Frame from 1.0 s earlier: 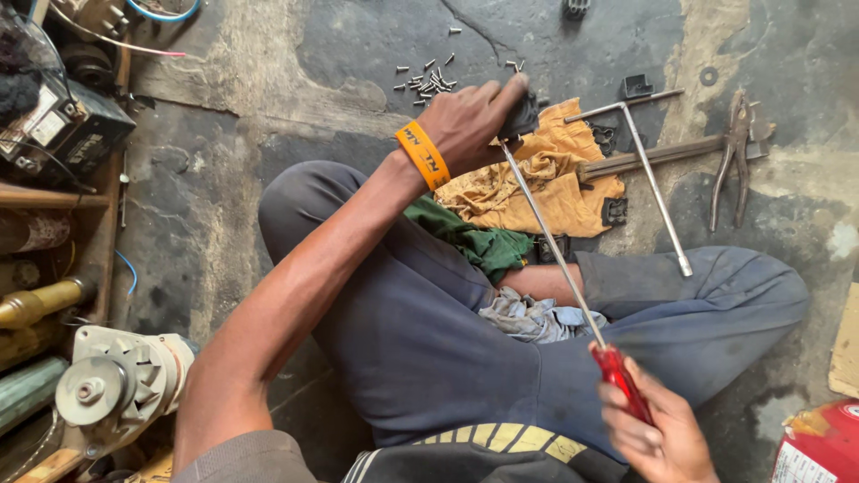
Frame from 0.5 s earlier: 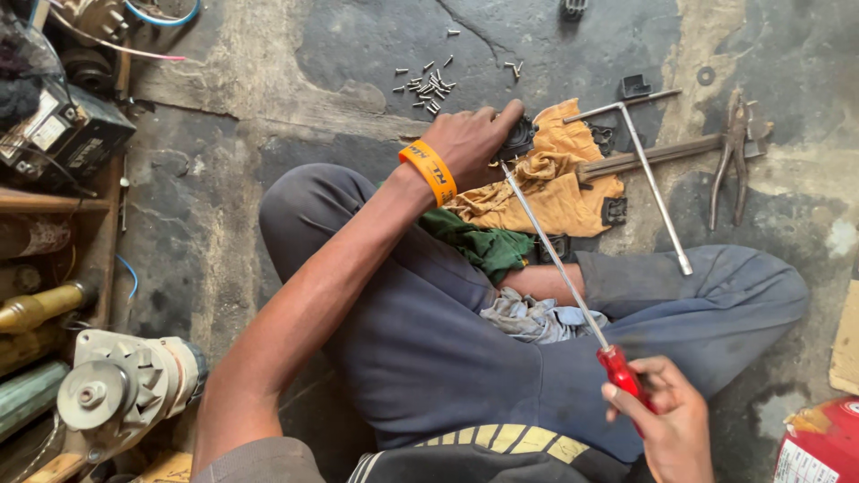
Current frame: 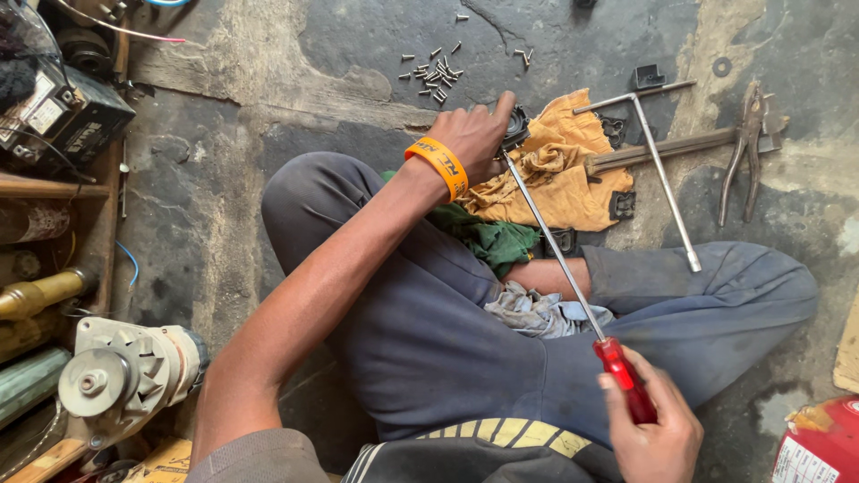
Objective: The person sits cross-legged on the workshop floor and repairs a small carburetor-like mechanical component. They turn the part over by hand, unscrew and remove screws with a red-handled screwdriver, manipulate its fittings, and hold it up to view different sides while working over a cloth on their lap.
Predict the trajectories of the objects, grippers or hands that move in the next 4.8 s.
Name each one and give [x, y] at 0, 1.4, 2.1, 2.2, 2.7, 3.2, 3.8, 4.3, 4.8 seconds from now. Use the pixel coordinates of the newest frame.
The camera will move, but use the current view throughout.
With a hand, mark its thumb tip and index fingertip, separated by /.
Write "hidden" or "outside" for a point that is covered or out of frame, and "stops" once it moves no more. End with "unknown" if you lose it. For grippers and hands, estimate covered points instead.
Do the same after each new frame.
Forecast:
red-handled screwdriver: [578, 293] [598, 301] [587, 302] [586, 313] [580, 311] [593, 288] [582, 305] [610, 287] [612, 287]
small black mechanical component: [511, 130] [517, 154] [505, 172] [504, 171] [500, 177] [500, 165] [501, 171] [502, 169] [507, 167]
left hand: [497, 162]/[497, 106] [513, 187]/[498, 133] [496, 202]/[491, 161] [494, 201]/[490, 160] [492, 208]/[490, 163] [496, 197]/[484, 159] [498, 206]/[488, 155] [499, 201]/[485, 158] [505, 194]/[489, 156]
right hand: [606, 374]/[627, 348] [637, 386]/[651, 353] [636, 366]/[629, 336] [649, 365]/[620, 349] [618, 382]/[621, 361] [648, 353]/[644, 320] [620, 387]/[624, 361] [664, 355]/[680, 324] [662, 350]/[678, 325]

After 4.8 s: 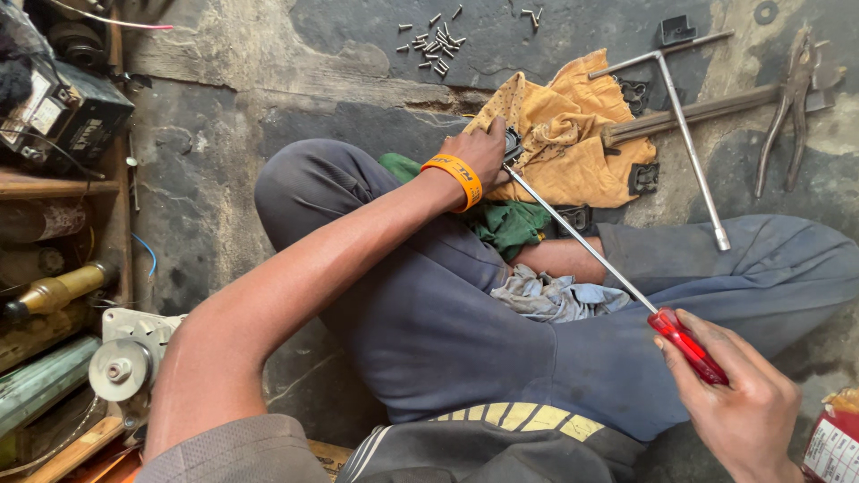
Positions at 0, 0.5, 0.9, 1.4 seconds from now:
red-handled screwdriver: [616, 274] [607, 275] [592, 298] [606, 290]
right hand: [667, 339]/[684, 315] [652, 346]/[665, 315] [656, 352]/[625, 350] [654, 363]/[664, 337]

